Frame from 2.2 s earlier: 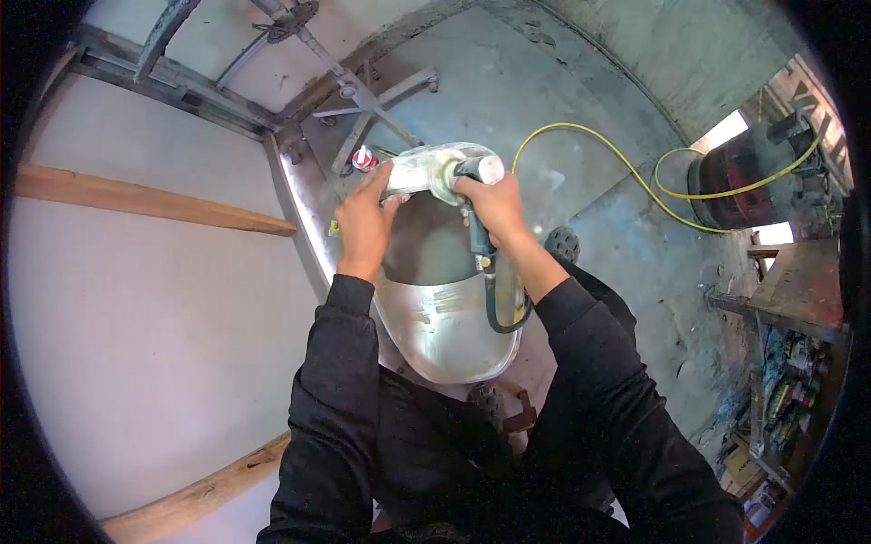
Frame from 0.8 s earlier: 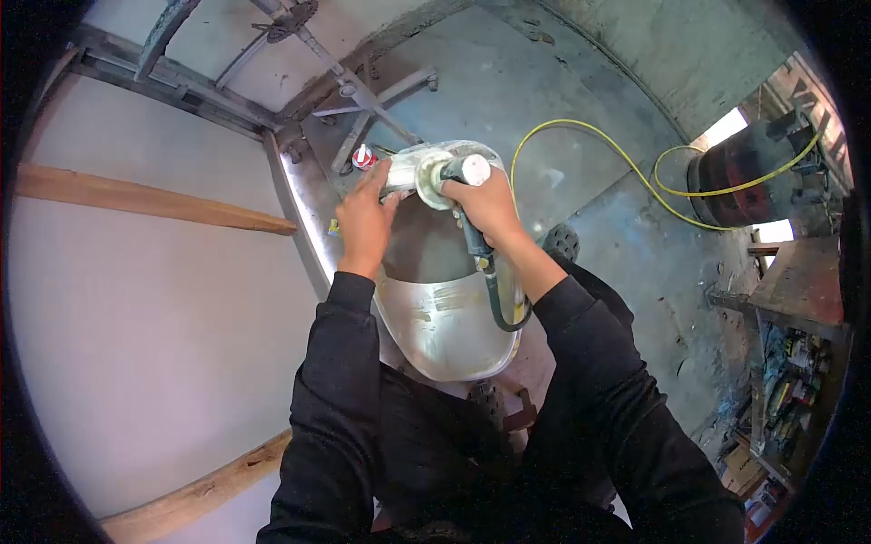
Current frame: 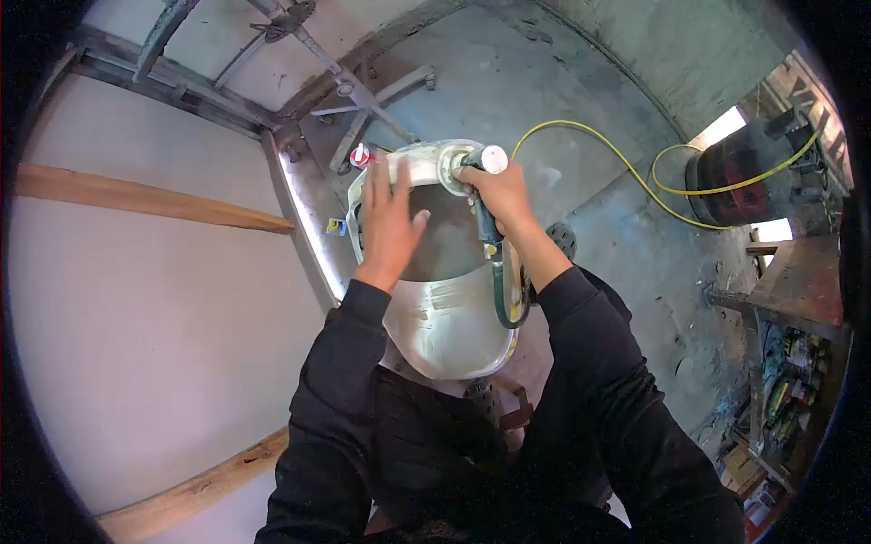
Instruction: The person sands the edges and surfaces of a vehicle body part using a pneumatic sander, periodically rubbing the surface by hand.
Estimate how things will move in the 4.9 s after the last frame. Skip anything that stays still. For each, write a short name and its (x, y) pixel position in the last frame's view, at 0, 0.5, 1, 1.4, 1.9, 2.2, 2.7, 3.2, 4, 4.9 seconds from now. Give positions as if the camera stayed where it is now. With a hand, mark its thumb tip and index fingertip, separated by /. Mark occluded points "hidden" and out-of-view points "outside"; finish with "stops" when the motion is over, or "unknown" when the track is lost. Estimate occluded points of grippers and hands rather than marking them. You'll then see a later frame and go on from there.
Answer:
left hand: (420, 215)/(405, 158) (390, 193)/(371, 165) stops

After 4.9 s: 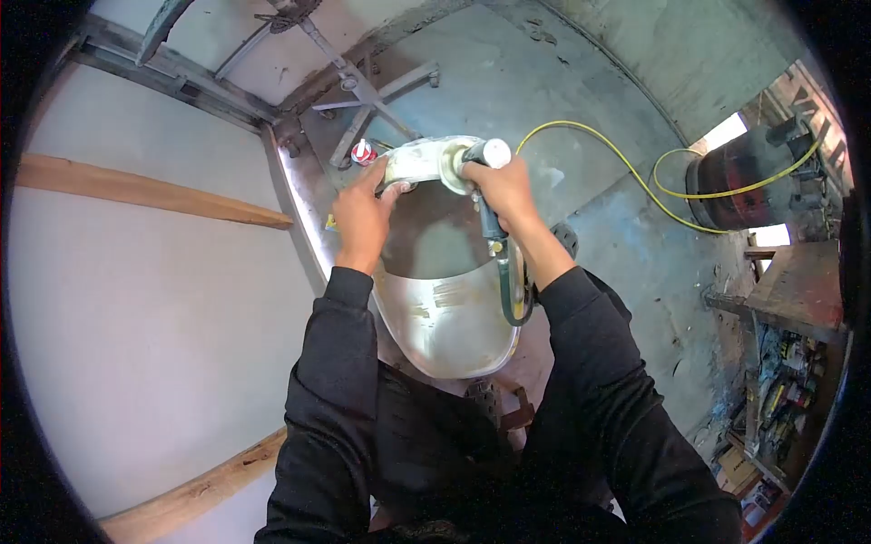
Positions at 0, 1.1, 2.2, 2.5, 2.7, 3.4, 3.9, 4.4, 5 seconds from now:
pneumatic sander: (480, 175) (476, 177) (467, 177) (482, 174) (455, 178) (443, 181) (495, 175) (498, 175) (473, 183)
right hand: (462, 170)/(467, 165) (459, 173)/(463, 169) (450, 174)/(455, 165) (462, 169)/(467, 162) (437, 175)/(447, 159) (427, 180)/(443, 155) (477, 167)/(480, 165) (482, 169)/(484, 165) (457, 178)/(462, 173)

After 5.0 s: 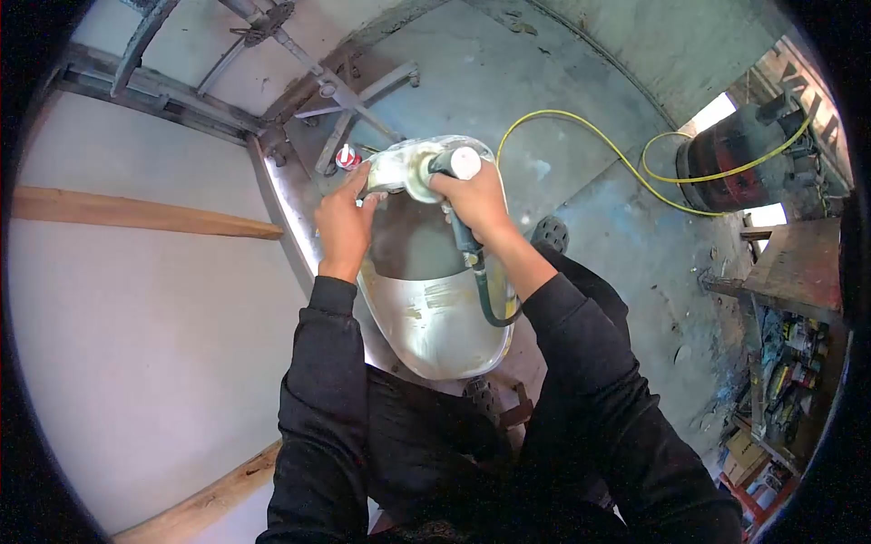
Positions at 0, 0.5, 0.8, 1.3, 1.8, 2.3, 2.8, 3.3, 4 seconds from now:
pneumatic sander: (450, 184) (444, 186) (467, 182) (450, 184) (449, 184) (453, 181) (458, 181) (421, 185) (460, 181)
right hand: (434, 179)/(439, 174) (427, 185)/(433, 176) (450, 179)/(454, 175) (430, 182)/(437, 174) (430, 184)/(436, 177) (435, 181)/(441, 177) (438, 177)/(446, 170) (402, 187)/(414, 162) (440, 179)/(445, 176)

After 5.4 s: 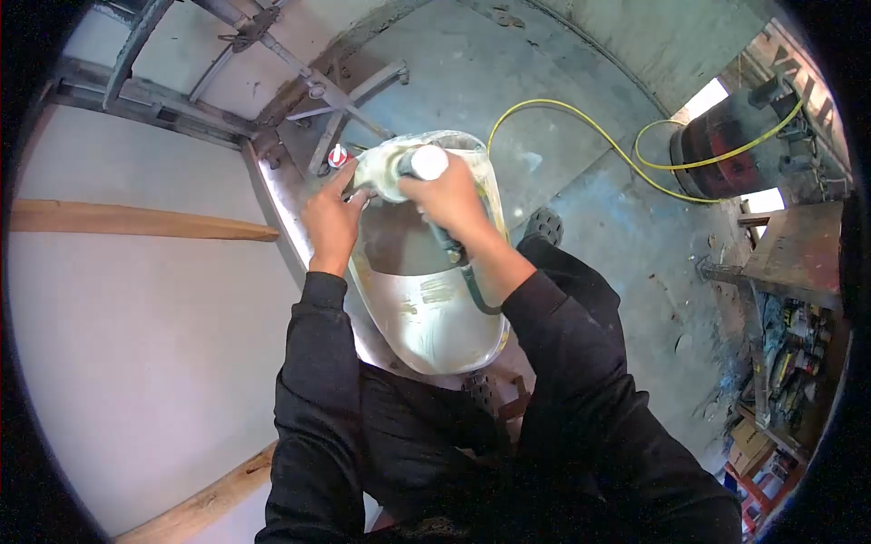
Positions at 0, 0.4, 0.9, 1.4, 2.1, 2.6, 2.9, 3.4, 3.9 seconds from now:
pneumatic sander: (418, 178) (461, 171) (427, 176) (455, 174) (465, 174) (390, 184) (449, 173) (410, 175) (474, 171)
right hand: (400, 182)/(408, 161) (443, 164)/(447, 162) (409, 178)/(414, 166) (436, 167)/(440, 163) (448, 165)/(451, 164) (378, 192)/(389, 161) (429, 169)/(435, 163) (394, 181)/(403, 161) (456, 162)/(459, 162)

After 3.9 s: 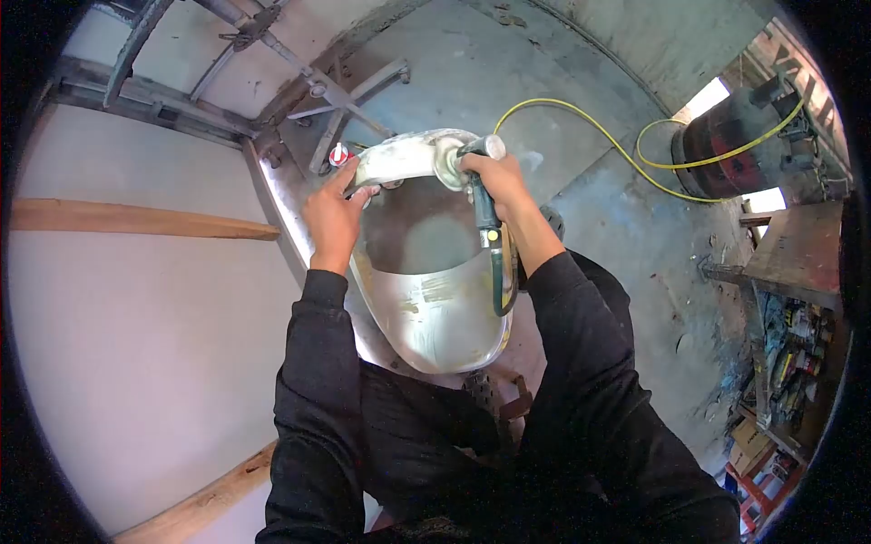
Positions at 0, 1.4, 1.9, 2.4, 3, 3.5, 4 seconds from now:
pneumatic sander: (476, 169) (461, 172) (448, 178) (429, 182) (425, 184) (454, 180) (480, 180)
right hand: (458, 160)/(462, 160) (442, 165)/(455, 150) (433, 174)/(438, 163) (416, 182)/(426, 164) (408, 184)/(417, 167) (438, 175)/(442, 171) (464, 175)/(464, 172)

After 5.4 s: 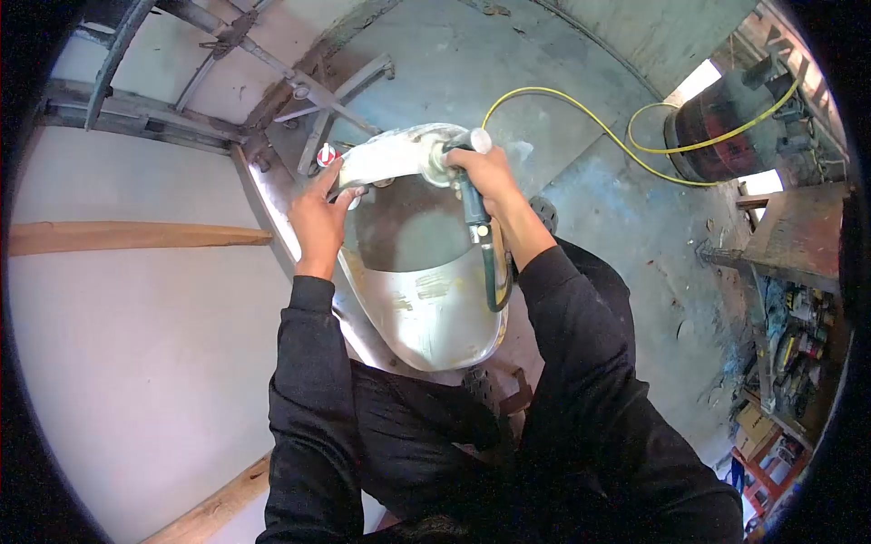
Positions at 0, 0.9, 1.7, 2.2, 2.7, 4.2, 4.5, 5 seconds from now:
pneumatic sander: (464, 165) (447, 166) (432, 167) (437, 164) (448, 163) (488, 141) (488, 138) (479, 132)
left hand: (357, 190)/(340, 159) (358, 189)/(340, 157) (360, 189)/(342, 156) (357, 189)/(339, 158) (357, 190)/(339, 159) (433, 227)/(425, 165) (435, 228)/(429, 169) (445, 233)/(429, 173)
right hand: (445, 156)/(447, 155) (427, 161)/(430, 158) (415, 161)/(420, 155) (420, 159)/(423, 156) (430, 160)/(432, 158) (470, 128)/(474, 125) (471, 127)/(475, 124) (461, 121)/(464, 119)

